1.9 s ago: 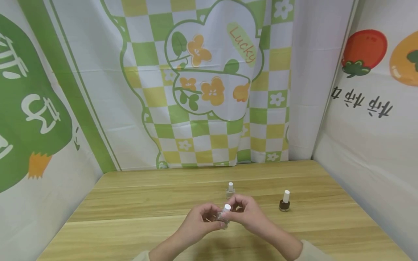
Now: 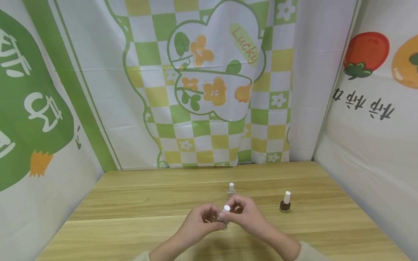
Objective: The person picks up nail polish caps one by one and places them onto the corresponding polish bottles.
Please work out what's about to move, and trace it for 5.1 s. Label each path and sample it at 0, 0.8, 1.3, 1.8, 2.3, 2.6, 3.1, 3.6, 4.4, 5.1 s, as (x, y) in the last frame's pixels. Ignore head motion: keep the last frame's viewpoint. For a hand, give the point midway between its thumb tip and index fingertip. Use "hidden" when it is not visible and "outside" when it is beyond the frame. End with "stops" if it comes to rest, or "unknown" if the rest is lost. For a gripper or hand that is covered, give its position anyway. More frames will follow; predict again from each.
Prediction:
clear nail polish bottle with white cap: (223, 215) (222, 214) (222, 211) (221, 208) (219, 205) (217, 205) (215, 205) (215, 206) (214, 208) (214, 210)
left hand: (219, 218) (218, 216) (218, 215) (217, 211) (214, 209) (213, 208) (212, 208) (210, 209) (209, 211) (209, 213)
right hand: (217, 211) (217, 208) (217, 206) (214, 203) (212, 200) (210, 200) (208, 199) (208, 199) (208, 201) (207, 203)

